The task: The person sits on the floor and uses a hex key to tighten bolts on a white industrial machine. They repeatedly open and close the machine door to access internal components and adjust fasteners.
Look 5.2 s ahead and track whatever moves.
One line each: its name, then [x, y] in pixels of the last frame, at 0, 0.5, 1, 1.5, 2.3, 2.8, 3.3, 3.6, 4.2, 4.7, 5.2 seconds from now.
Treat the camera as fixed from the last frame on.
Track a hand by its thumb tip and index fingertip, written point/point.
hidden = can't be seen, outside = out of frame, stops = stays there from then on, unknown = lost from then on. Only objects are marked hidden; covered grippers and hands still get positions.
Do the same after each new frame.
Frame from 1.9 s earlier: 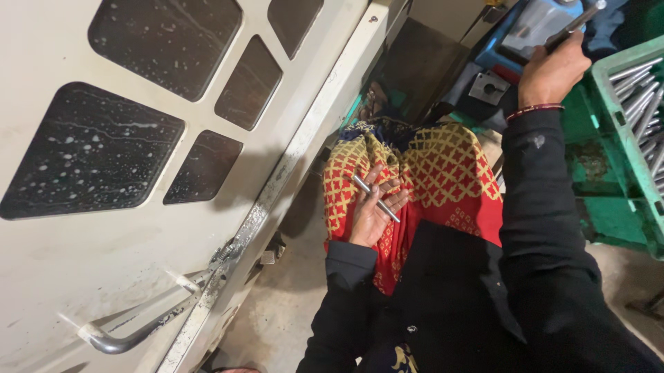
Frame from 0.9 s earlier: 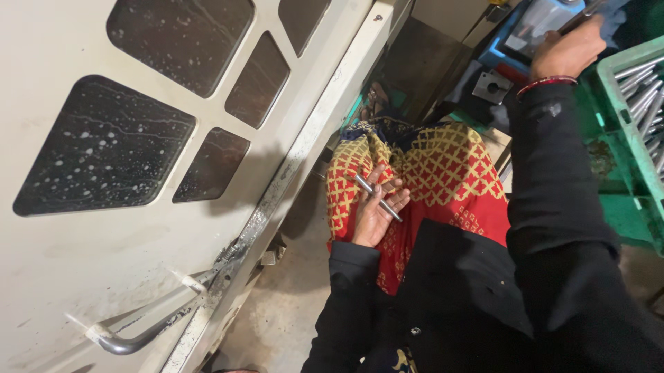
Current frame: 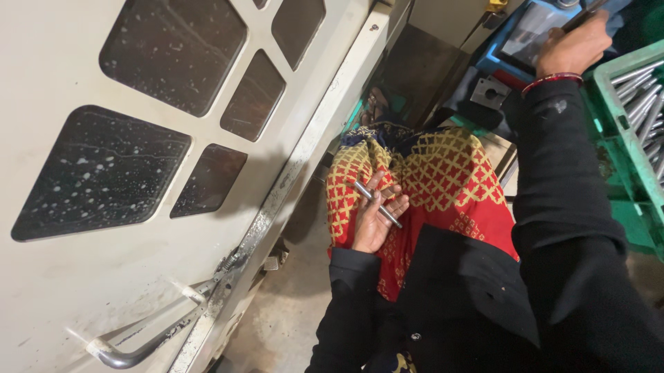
shiny steel rod: [378, 204] [378, 205] [391, 202] [445, 149] [413, 216] [398, 203] [398, 208] [397, 210] [399, 202] [393, 206] [428, 181]
shiny steel rod: [581, 17] [571, 21] [479, 148] [452, 144] [414, 210] [417, 190] [412, 196] [410, 209] [400, 186] [401, 190] [431, 164]
square slotted metal gauge plate: [489, 93] [489, 93] [489, 93] [489, 93] [403, 189] [385, 209] [395, 210] stops
left hand: [376, 193]/[379, 174] [377, 193]/[380, 176] [381, 192]/[392, 177] [419, 187]/[428, 172] [389, 189]/[395, 181] [373, 189]/[385, 192] [384, 188]/[394, 191] [383, 186]/[394, 196] [378, 187]/[384, 192] [383, 189]/[395, 191] [383, 189]/[394, 194]
right hand: [554, 29]/[586, 14] [550, 38]/[550, 35] [465, 152]/[462, 155] [443, 155]/[451, 141] [415, 214]/[414, 198] [410, 208]/[403, 199] [401, 212]/[400, 202] [394, 223]/[403, 208] [404, 200]/[396, 190] [403, 210]/[402, 196] [419, 187]/[425, 178]

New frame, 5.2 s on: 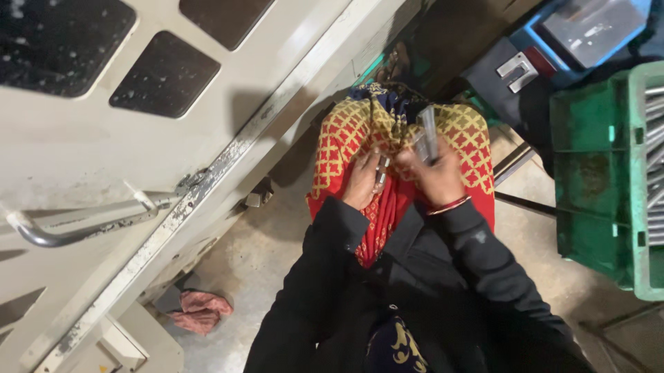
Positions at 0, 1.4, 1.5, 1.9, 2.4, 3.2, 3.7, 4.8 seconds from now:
square slotted metal gauge plate: [381, 171] [377, 164] [381, 163] [401, 155] [498, 87] [504, 81] stops
left hand: [376, 149]/[386, 158] [368, 150]/[376, 152] [371, 151]/[379, 150] [392, 156]/[394, 141] [480, 93]/[483, 76] [394, 150]/[401, 140] [378, 153]/[385, 146] [406, 170]/[417, 167]
right hand: [412, 156]/[421, 148] outside outside [627, 152]/outside [607, 147]/outside [600, 154]/[663, 126] outside unknown

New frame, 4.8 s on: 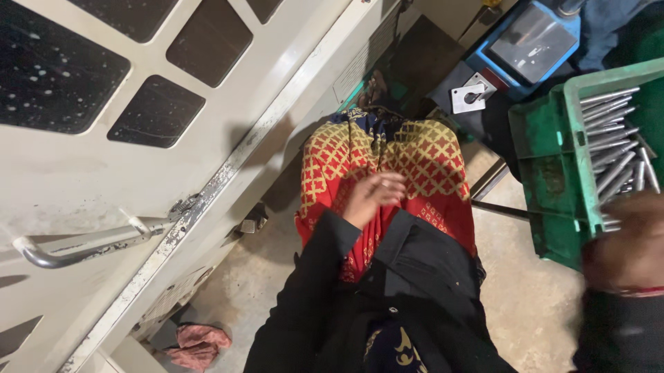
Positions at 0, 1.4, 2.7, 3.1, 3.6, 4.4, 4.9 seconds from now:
dark steel rod with stepped end: hidden [311, 223] [313, 225] [324, 242] [230, 324] outside [2, 265]
dark steel rod with stepped end: hidden [307, 210] [310, 213] [345, 229] [344, 214] [136, 205] [139, 203]
left hand: [389, 184]/[400, 180] [285, 198]/[291, 193] [288, 201]/[297, 192] [328, 238]/[337, 212] [221, 302]/[226, 300] outside outside

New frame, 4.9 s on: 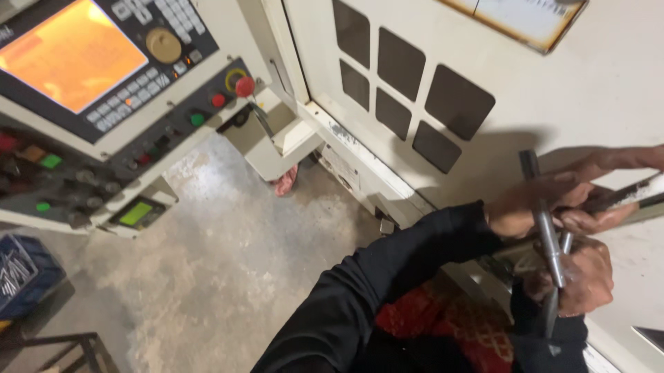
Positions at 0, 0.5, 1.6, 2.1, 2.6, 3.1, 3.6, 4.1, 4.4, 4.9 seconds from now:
dark steel rod with stepped end: [543, 219] [543, 209] [549, 209] [550, 201] [552, 206] [552, 206] [553, 207] [552, 206] [550, 205] [542, 200]
dark steel rod with stepped end: [556, 288] [551, 277] [549, 283] [546, 283] [547, 284] [546, 282] [547, 282] [545, 282] stops
left hand: [571, 185]/[651, 167] [547, 154]/[633, 140] [537, 167]/[642, 154] [542, 150]/[639, 157] [543, 167]/[644, 160] [542, 165]/[644, 162] [542, 169]/[644, 158] [541, 166]/[640, 156] [541, 160]/[636, 161] [542, 145]/[637, 158]
right hand: [545, 267]/[543, 248] [542, 251]/[541, 235] [538, 255]/[539, 238] [538, 251]/[540, 237] [537, 251]/[540, 235] [537, 250]/[540, 233] [538, 248]/[540, 233] [535, 250]/[539, 235] stops

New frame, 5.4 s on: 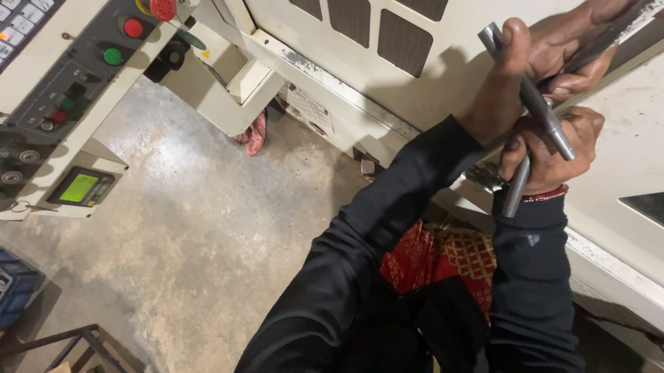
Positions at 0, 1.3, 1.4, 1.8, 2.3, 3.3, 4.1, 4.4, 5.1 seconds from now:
dark steel rod with stepped end: [527, 92] [513, 97] [512, 98] [512, 99] [515, 99] [520, 102] [517, 115] stops
left hand: [503, 44]/[625, 8] [485, 47]/[572, 77] [480, 52]/[562, 85] [488, 42]/[582, 72] [496, 49]/[588, 67] [504, 61]/[608, 42] [507, 65]/[627, 38] [508, 70]/[622, 44] [508, 74]/[617, 49]
right hand: [516, 137]/[520, 128] [510, 130]/[520, 122] [508, 133]/[524, 128] [506, 133]/[517, 120] [514, 131]/[517, 119] [506, 146]/[517, 129] [510, 132]/[521, 120] stops

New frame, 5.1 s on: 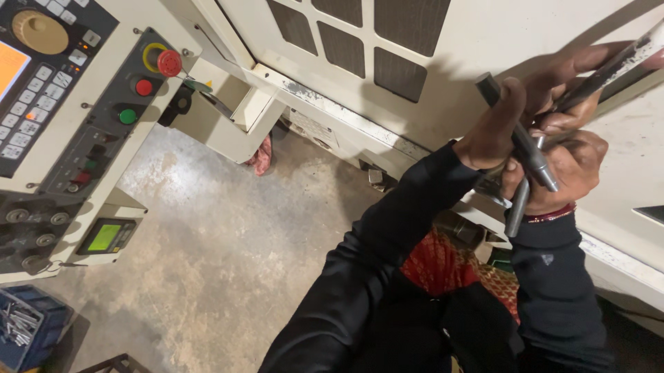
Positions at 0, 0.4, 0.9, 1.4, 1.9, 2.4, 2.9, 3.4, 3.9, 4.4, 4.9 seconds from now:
dark steel rod with stepped end: [518, 133] [522, 129] [518, 122] [509, 123] [504, 125] [507, 125] [495, 124] [498, 125] [493, 125] [485, 124] [478, 122]
dark steel rod with stepped end: [524, 188] [526, 189] [526, 185] [521, 184] [516, 186] [515, 180] [509, 183] [507, 183] stops
left hand: [506, 94]/[614, 58] [510, 94]/[606, 53] [504, 85]/[573, 81] [497, 92]/[587, 76] [485, 94]/[583, 64] [488, 95]/[548, 105] [469, 84]/[548, 100] [471, 90]/[545, 102] [469, 89]/[567, 62] [463, 84]/[572, 46] [462, 84]/[569, 35]
right hand: [512, 152]/[519, 139] [514, 155]/[523, 135] [511, 157]/[517, 140] [498, 169]/[514, 141] [491, 168]/[514, 145] [491, 158]/[515, 139] [494, 141]/[507, 136] [486, 151]/[497, 142] [492, 147]/[500, 137] [498, 146]/[500, 142] [492, 156]/[500, 146]

